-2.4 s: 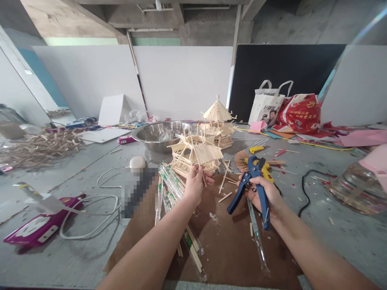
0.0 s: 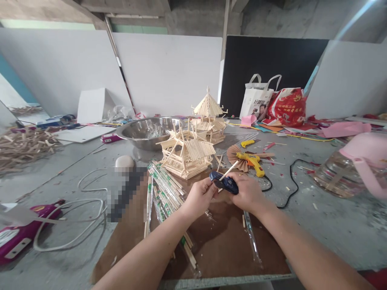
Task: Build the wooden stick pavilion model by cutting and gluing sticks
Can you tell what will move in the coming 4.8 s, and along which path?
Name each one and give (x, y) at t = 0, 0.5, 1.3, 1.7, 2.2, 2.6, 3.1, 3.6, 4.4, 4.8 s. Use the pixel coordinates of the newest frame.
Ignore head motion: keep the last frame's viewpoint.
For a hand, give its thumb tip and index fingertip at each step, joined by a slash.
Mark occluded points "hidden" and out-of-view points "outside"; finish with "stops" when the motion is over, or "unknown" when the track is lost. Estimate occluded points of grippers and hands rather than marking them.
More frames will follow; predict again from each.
wooden stick: (227, 172) (227, 172) (228, 172) (230, 175) (231, 176) (230, 174) (229, 174) (231, 175) (229, 175) (220, 167)
left hand: (220, 183)/(215, 197) (219, 183)/(215, 196) (221, 184)/(222, 193) (224, 186)/(222, 195) (222, 189)/(221, 198) (224, 187)/(222, 195) (224, 186)/(224, 196) (222, 189)/(221, 197) (220, 187)/(221, 193) (215, 179)/(216, 188)
right hand: (231, 191)/(224, 179) (230, 190)/(225, 181) (229, 190)/(225, 179) (228, 193)/(224, 180) (224, 196)/(224, 187) (227, 193)/(225, 185) (230, 192)/(225, 182) (224, 195)/(224, 186) (231, 191)/(223, 175) (230, 186)/(228, 171)

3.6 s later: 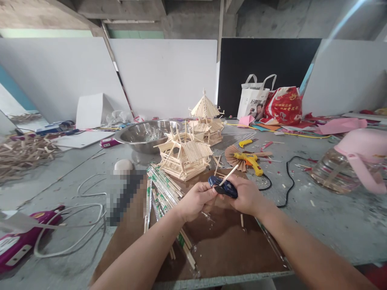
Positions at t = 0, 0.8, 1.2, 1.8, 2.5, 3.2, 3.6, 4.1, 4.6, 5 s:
blue cutting pliers: (224, 187) (221, 181) (225, 179) (233, 178) stops
wooden stick: (227, 176) (226, 175) (216, 168) (219, 181) (220, 188) (219, 187) (220, 187) (218, 185) (226, 183) (222, 183)
left hand: (219, 190)/(218, 198) (217, 187)/(219, 194) (212, 180)/(214, 189) (213, 187)/(210, 194) (213, 190)/(210, 196) (211, 192)/(210, 197) (214, 189)/(211, 197) (215, 188)/(213, 194) (203, 180)/(204, 184) (214, 187)/(217, 187)
right hand: (222, 195)/(222, 186) (229, 191)/(220, 175) (228, 187)/(226, 171) (224, 181)/(221, 170) (221, 187)/(227, 190) (221, 188)/(227, 193) (220, 187)/(229, 195) (220, 185)/(230, 196) (224, 179)/(223, 185) (222, 180)/(220, 181)

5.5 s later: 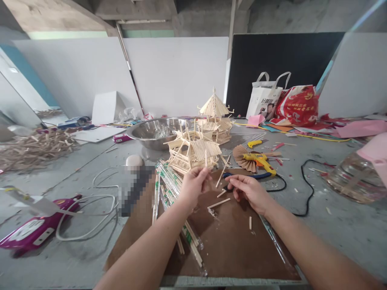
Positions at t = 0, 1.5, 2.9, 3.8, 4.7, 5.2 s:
wooden stick: (206, 161) (183, 159) (183, 159) (183, 158) (183, 156) (187, 155)
left hand: (209, 169)/(209, 176) (199, 160)/(199, 164) (199, 159)/(198, 164) (199, 160)/(199, 164) (199, 159)/(198, 163) (196, 164)/(196, 174)
right hand: (230, 180)/(226, 181) (228, 185)/(224, 187) (228, 184)/(225, 187) (228, 184)/(225, 186) (264, 161)/(262, 159) (262, 167)/(261, 166)

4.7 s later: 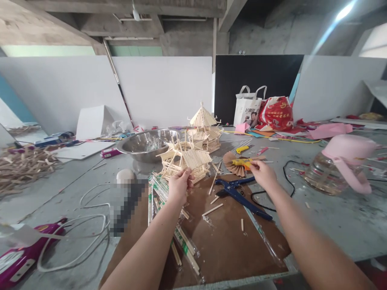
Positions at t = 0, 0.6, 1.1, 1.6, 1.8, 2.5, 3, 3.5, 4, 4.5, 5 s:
yellow hot glue gun: (246, 164) (245, 164) (235, 141) (202, 149) (199, 152) (199, 152) (201, 151) (202, 157) (203, 162) (205, 163) (225, 162)
wooden stick: (176, 168) (180, 166) (188, 170) (193, 170) (193, 169) (193, 169) (194, 170) (200, 176) (199, 175) (199, 176) (184, 167)
left hand: (191, 169)/(191, 173) (190, 174)/(190, 184) (193, 177)/(194, 185) (196, 179)/(197, 188) (197, 178)/(198, 188) (197, 178)/(198, 188) (198, 179)/(199, 187) (202, 182)/(203, 189) (202, 181)/(203, 189) (201, 181)/(203, 189) (189, 174)/(190, 182)
right hand: (251, 165)/(249, 163) (251, 171)/(250, 171) (233, 148)/(235, 150) (201, 159)/(205, 161) (198, 161)/(201, 163) (197, 162)/(199, 159) (199, 161)/(201, 158) unknown

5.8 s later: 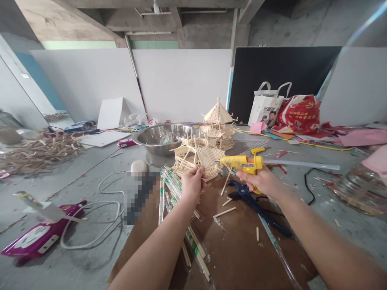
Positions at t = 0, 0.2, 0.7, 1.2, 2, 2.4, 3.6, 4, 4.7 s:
yellow hot glue gun: (244, 164) (245, 163) (245, 164) (240, 164) (245, 162) (268, 154) (263, 163) (260, 164) (254, 163)
wooden stick: (225, 212) (225, 212) (225, 212) (225, 212) (225, 212) (225, 212) (225, 212) (227, 211) (206, 169)
left hand: (205, 166)/(204, 173) (205, 167)/(205, 173) (205, 166)/(205, 172) (205, 167)/(205, 173) (203, 170)/(205, 174) (212, 180)/(214, 188) (223, 198)/(221, 200) (223, 210)/(223, 211) (215, 176)/(215, 177)
right hand: (238, 173)/(240, 175) (239, 172)/(240, 173) (239, 173)/(242, 176) (234, 174)/(235, 177) (239, 171)/(239, 173) (260, 157)/(258, 157) (259, 162)/(258, 167) (260, 168)/(264, 173) (259, 164)/(258, 163)

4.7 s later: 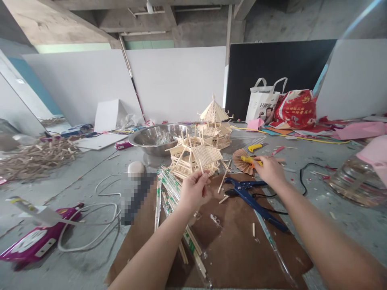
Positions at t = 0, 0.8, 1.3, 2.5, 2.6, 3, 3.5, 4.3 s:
yellow hot glue gun: (250, 160) (249, 160) (249, 160) (249, 160) (249, 160) (249, 160) (258, 164) (258, 164)
wooden stick: (201, 168) (194, 161) (195, 160) (195, 159) (195, 159) (198, 164) (221, 177) (215, 187)
left hand: (210, 175)/(211, 175) (199, 167)/(202, 175) (201, 166)/(204, 173) (201, 167)/(204, 171) (201, 168)/(204, 171) (203, 172)/(206, 178) (219, 188)/(219, 194) (211, 194)/(208, 200)
right hand: (255, 161)/(254, 160) (252, 163)/(251, 163) (251, 164)/(250, 164) (251, 163)/(249, 164) (251, 163)/(249, 164) (251, 163)/(249, 164) (231, 175)/(226, 171) (224, 189)/(217, 189)

